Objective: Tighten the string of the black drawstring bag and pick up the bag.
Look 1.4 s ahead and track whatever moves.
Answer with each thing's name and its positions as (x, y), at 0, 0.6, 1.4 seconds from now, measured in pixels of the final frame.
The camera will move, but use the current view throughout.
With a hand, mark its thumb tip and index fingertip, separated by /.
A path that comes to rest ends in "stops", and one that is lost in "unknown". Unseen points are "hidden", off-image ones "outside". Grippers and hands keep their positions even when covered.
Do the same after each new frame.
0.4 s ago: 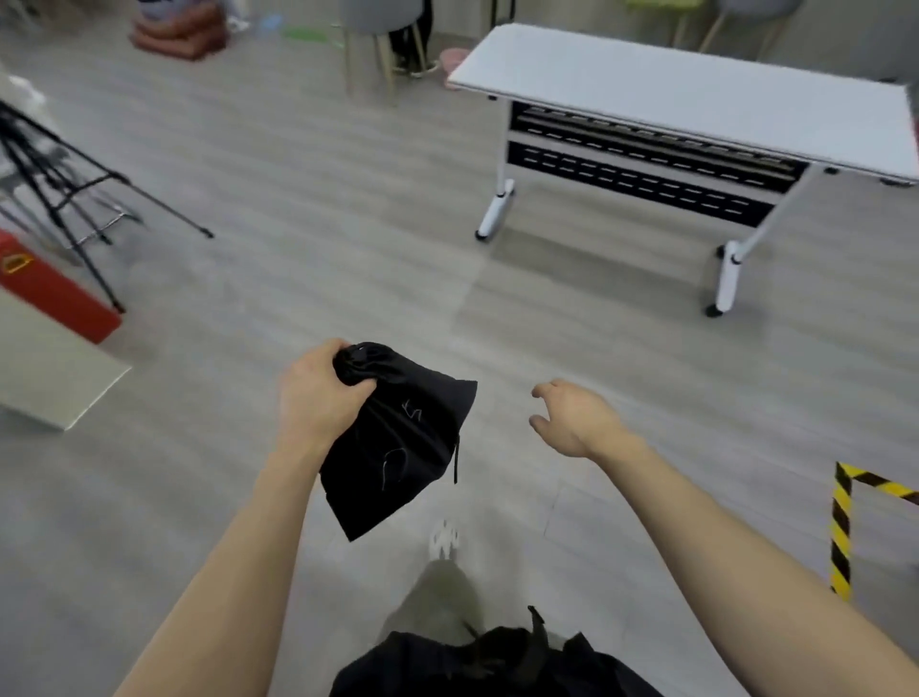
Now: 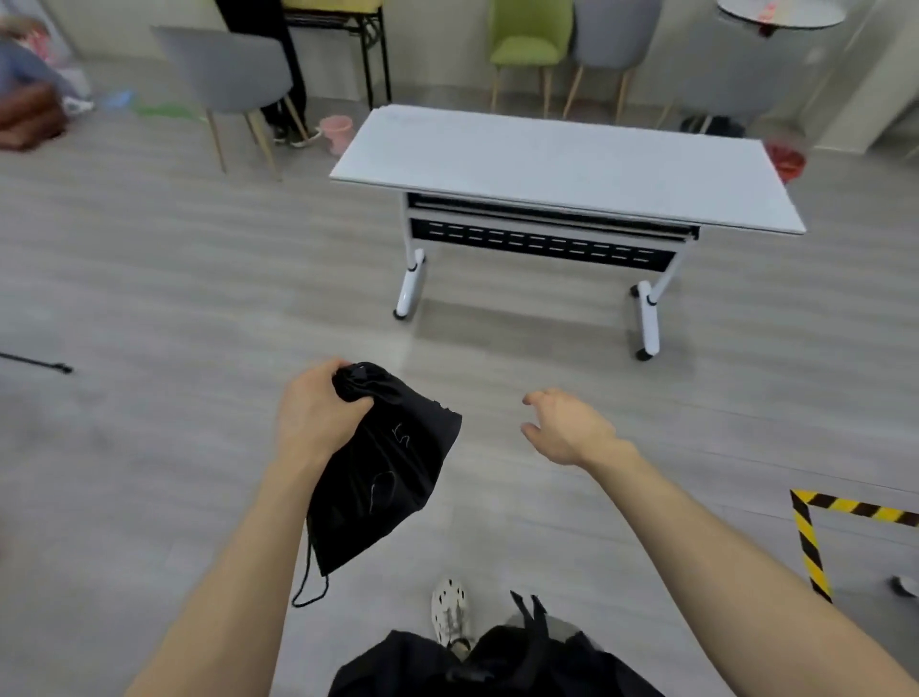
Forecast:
black drawstring bag: (376, 460) (401, 200) (399, 77)
left hand: (366, 403)/(363, 381) (379, 146)/(374, 140) (416, 49)/(411, 39)
right hand: (528, 421)/(531, 399) (495, 213)/(498, 206) (467, 124)/(476, 122)

